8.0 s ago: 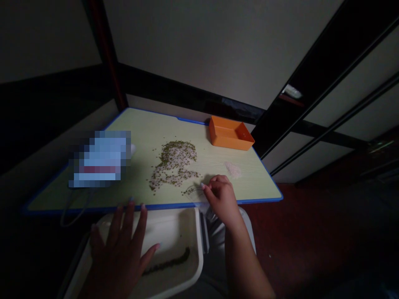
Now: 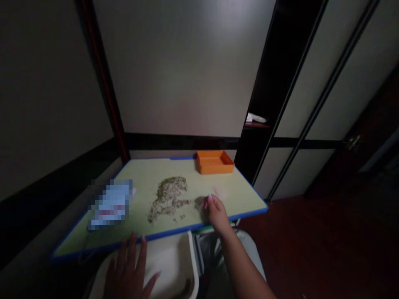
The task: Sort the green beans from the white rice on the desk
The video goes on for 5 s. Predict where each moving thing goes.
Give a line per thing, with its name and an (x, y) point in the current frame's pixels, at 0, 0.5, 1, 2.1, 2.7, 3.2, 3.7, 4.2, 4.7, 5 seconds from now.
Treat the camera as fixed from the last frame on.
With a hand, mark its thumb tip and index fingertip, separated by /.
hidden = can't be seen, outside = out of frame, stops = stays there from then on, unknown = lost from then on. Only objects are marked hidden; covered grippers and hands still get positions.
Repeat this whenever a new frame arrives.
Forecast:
clear plastic protractor: (203, 208) (185, 212) (189, 214) (175, 219) (170, 216) (162, 217) (156, 227) (158, 224) (164, 216) (193, 202)
right hand: (207, 194)/(206, 209) (187, 204)/(194, 212) (189, 206)/(194, 213) (174, 212)/(183, 216) (173, 208)/(179, 213) (164, 210)/(169, 214) (159, 217)/(165, 220) (159, 218)/(167, 221) (166, 209)/(171, 216) (195, 195)/(197, 201)

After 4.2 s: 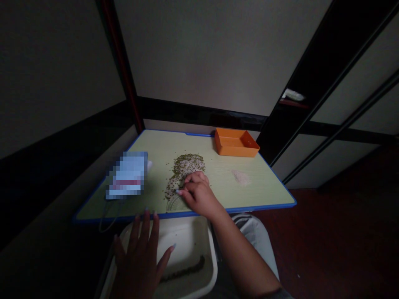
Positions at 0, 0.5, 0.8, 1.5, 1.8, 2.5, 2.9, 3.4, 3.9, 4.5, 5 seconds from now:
clear plastic protractor: (175, 200) (182, 193) (212, 182) (210, 190) (211, 189) (206, 191) (207, 191) (204, 192) (204, 192) (203, 193) (199, 198)
right hand: (176, 193)/(184, 198) (184, 186)/(190, 195) (215, 176)/(217, 182) (215, 183)/(220, 190) (215, 181)/(219, 188) (210, 185)/(215, 190) (210, 184)/(215, 190) (206, 186)/(212, 190) (206, 186)/(211, 190) (205, 186)/(210, 191) (201, 190)/(206, 194)

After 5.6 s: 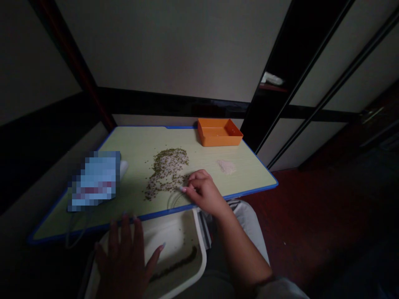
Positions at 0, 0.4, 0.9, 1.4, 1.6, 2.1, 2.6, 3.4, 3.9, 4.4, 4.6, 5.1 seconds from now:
clear plastic protractor: (177, 198) (201, 182) (191, 186) (193, 181) (196, 179) (195, 181) (193, 183) (194, 185) (188, 185) (183, 188) stops
right hand: (183, 188)/(190, 195) (205, 173)/(208, 180) (196, 179)/(200, 186) (196, 174)/(199, 181) (199, 173)/(202, 180) (202, 174)/(207, 182) (198, 176)/(205, 184) (199, 175)/(205, 184) (190, 176)/(193, 183) (183, 180)/(189, 184) (183, 181)/(189, 185) (192, 180)/(196, 190)

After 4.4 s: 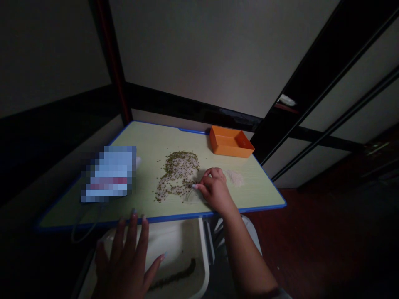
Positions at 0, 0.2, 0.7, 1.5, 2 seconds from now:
clear plastic protractor: (193, 194) (192, 195) (197, 195) (199, 197) (213, 191)
right hand: (194, 185)/(199, 190) (193, 186)/(198, 191) (203, 187)/(207, 198) (208, 191)/(209, 199) (222, 186)/(222, 194)

